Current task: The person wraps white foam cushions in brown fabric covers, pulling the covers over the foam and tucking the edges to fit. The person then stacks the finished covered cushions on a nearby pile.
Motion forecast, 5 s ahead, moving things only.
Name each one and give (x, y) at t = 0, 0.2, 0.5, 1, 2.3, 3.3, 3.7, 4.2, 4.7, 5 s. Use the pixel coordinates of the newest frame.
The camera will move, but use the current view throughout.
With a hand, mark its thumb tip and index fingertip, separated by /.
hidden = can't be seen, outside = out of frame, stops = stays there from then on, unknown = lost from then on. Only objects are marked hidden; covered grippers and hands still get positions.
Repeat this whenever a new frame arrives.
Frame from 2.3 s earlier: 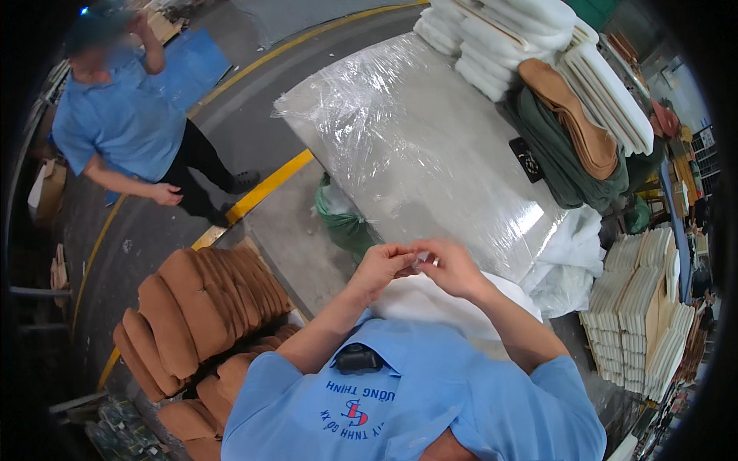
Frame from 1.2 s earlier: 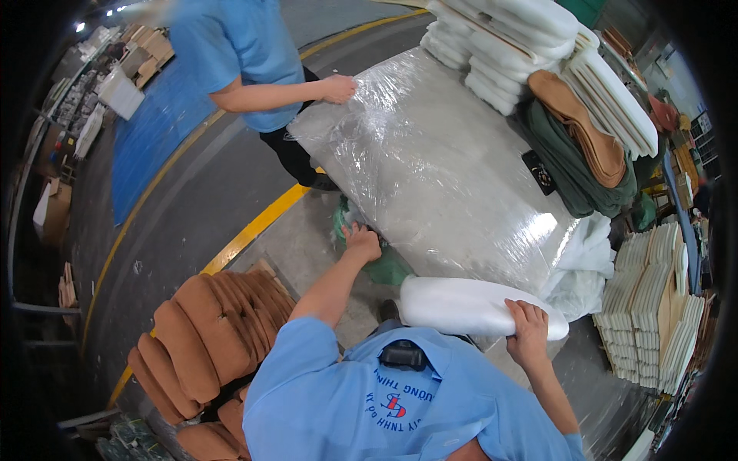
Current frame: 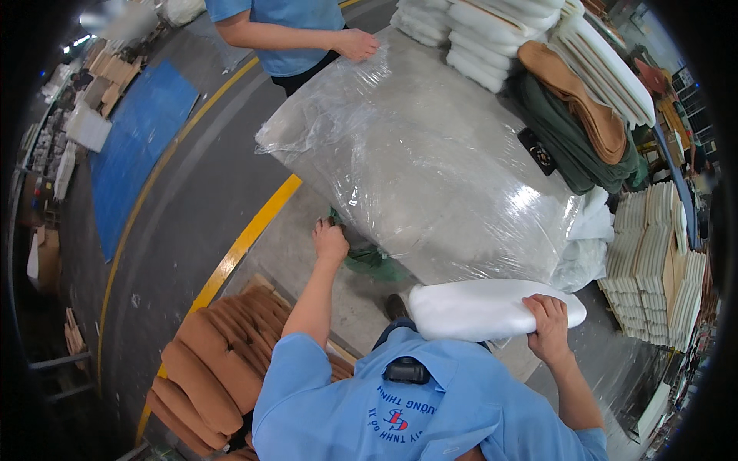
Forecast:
white foam cushion: (494, 309) (495, 311) (497, 311) (507, 299) (496, 246) (495, 251) (498, 249) (487, 247) stops
left hand: (339, 235)/(340, 226) (343, 242)/(339, 236) (325, 243)/(324, 228) (489, 330)/(508, 290) (482, 266)/(482, 237) (479, 267)/(477, 239) (486, 268)/(486, 242) (410, 245)/(403, 243) (387, 251)/(394, 255) (380, 255)/(394, 258)
right hand: (536, 326)/(529, 301) (536, 329)/(528, 305) (531, 325)/(525, 299) (524, 309)/(520, 277) (513, 237)/(524, 209) (492, 267)/(496, 233) (514, 255)/(521, 228) (552, 276)/(537, 273) (567, 273)/(550, 276) (571, 259)/(553, 266)

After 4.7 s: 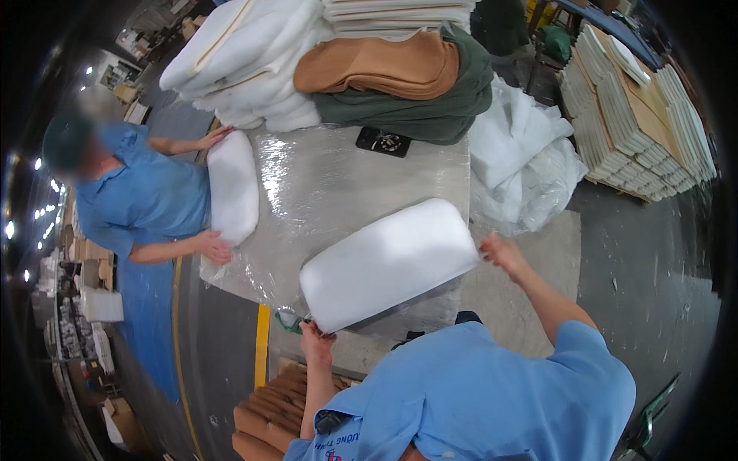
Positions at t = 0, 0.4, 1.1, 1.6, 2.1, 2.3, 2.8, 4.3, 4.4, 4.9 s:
white foam cushion: (389, 264) (387, 263) (388, 264) (389, 264) (386, 264) (386, 264) (377, 273) (409, 309) (412, 307) (404, 308)
left hand: (298, 317)/(316, 313) (296, 322)/(315, 315) (292, 308)/(299, 305) (299, 308)/(315, 303) (293, 310)/(306, 309) (290, 281)/(302, 282) (277, 296)/(290, 289) (387, 332)/(390, 308) stops
right hand: (488, 230)/(478, 241) (485, 213)/(475, 230) (476, 204)/(465, 220) (467, 199)/(457, 214) (484, 208)/(475, 224) (461, 184)/(455, 200) (478, 217)/(463, 225) (486, 257)/(474, 260) (477, 241)/(466, 242) (384, 102)/(383, 98)

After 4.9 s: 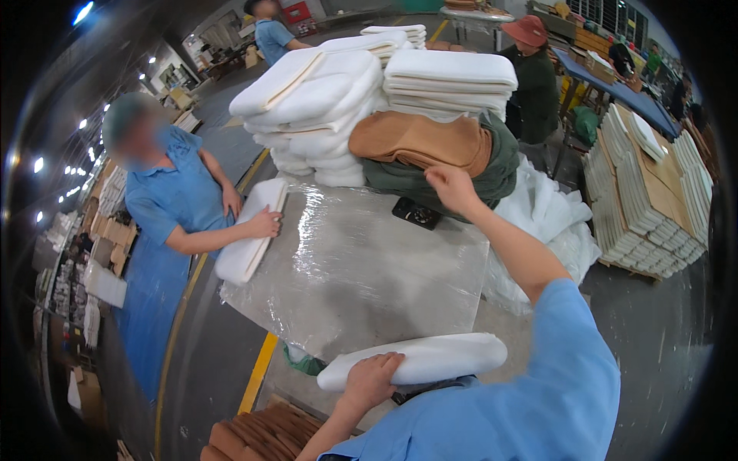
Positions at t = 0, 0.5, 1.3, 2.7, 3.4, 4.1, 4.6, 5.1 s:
brown fabric cover: (422, 137) (412, 131) (402, 289) (429, 304) (453, 285) (467, 288) (468, 280) (456, 275)
left hand: (393, 382)/(400, 357) (396, 384)/(406, 361) (402, 376)/(406, 359) (405, 384)/(396, 361) (428, 308)/(417, 288) (421, 320)/(413, 300) (443, 295)/(436, 272) (404, 278)/(423, 258)
right hand: (427, 177)/(427, 173) (426, 132)/(430, 131) (416, 219)/(420, 219) (434, 278)/(428, 268) (483, 236)/(474, 232) (481, 240)/(476, 239) (504, 231)/(496, 226) (502, 239)/(495, 232)

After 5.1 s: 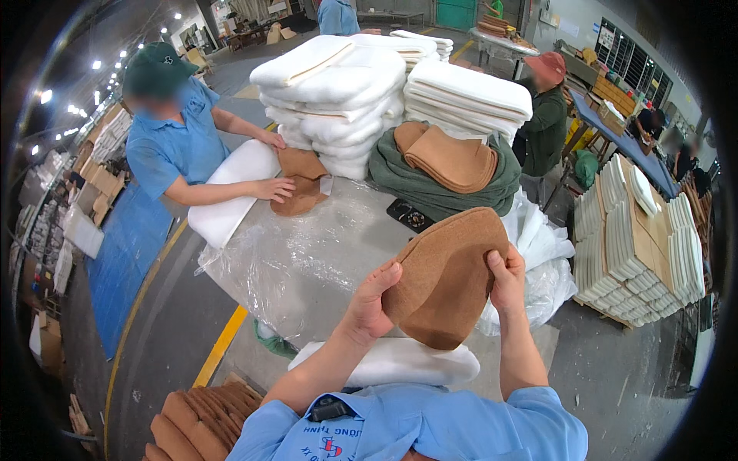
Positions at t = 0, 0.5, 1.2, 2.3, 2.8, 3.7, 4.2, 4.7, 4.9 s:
white foam cushion: (390, 363) (390, 363) (390, 363) (355, 364) (367, 378) (308, 381) stops
brown fabric cover: (445, 277) (434, 279) (436, 313) (413, 360) (399, 362) (378, 374) (395, 373) (395, 365) (390, 365)
left hand: (400, 269)/(417, 255) (394, 273)/(413, 255) (355, 326)/(368, 322) (355, 382)/(356, 359) (363, 397)/(355, 361) (320, 395)/(348, 359) (325, 381)/(351, 362) (312, 376)/(332, 361) (314, 373)/(332, 360)
right hand: (493, 251)/(487, 244) (476, 265)/(473, 258) (534, 322)/(541, 303) (349, 356)/(356, 365) (322, 349)/(329, 359) (316, 362)/(314, 356) (330, 350)/(325, 344) (350, 311)/(351, 298) (334, 315)/(328, 299)

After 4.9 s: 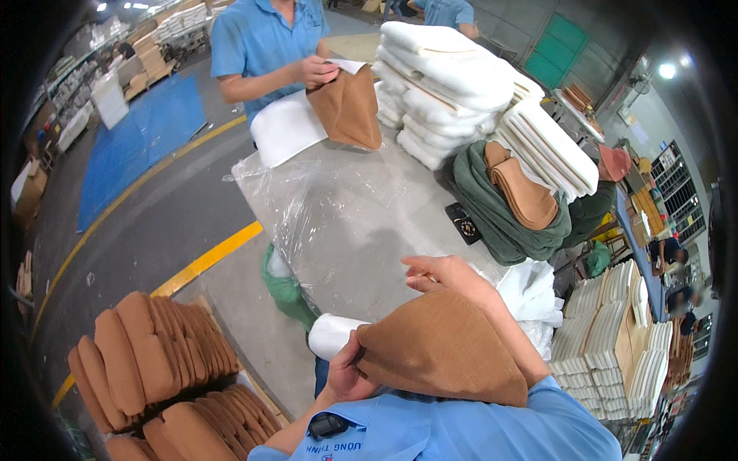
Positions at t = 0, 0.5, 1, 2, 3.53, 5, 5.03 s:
brown fabric cover: (441, 347) (435, 348) (435, 349) (426, 355) (385, 338) stops
left hand: (350, 333)/(375, 325) (354, 330)/(378, 317) (353, 352)/(373, 332) (354, 358)/(378, 351) (331, 340)/(335, 322) (295, 309)/(313, 302) (290, 303)/(309, 296)
right hand: (409, 279)/(401, 261) (373, 315)/(356, 323) (382, 328)/(366, 338) (363, 325)/(366, 338) (477, 364)/(478, 348) (473, 387)/(477, 373) (474, 386)/(478, 371)

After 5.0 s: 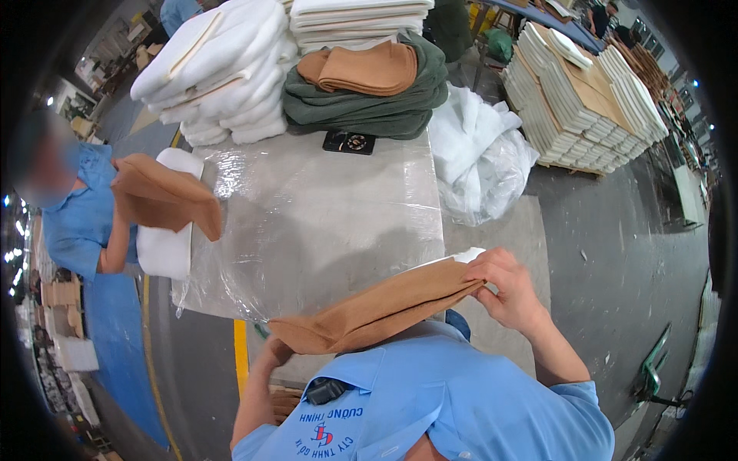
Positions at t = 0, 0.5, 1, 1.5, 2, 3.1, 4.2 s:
white foam cushion: (461, 257) (461, 257) (461, 257) (476, 271) (480, 279) stops
brown fabric cover: (378, 309) (387, 314) (414, 304) (426, 302) (417, 320) (409, 336) (410, 336)
left hand: (303, 343)/(308, 325) (294, 370)/(315, 359) (487, 237)/(490, 236) (471, 269)/(487, 264) (456, 332)/(459, 331) (435, 286)/(462, 288) (430, 299)/(438, 303)
right hand: (482, 288)/(471, 279) (464, 285)/(460, 276) (472, 292)/(473, 286) (491, 290)/(485, 287) (452, 302)/(433, 304) (426, 328)/(421, 326) (443, 312)/(437, 322)

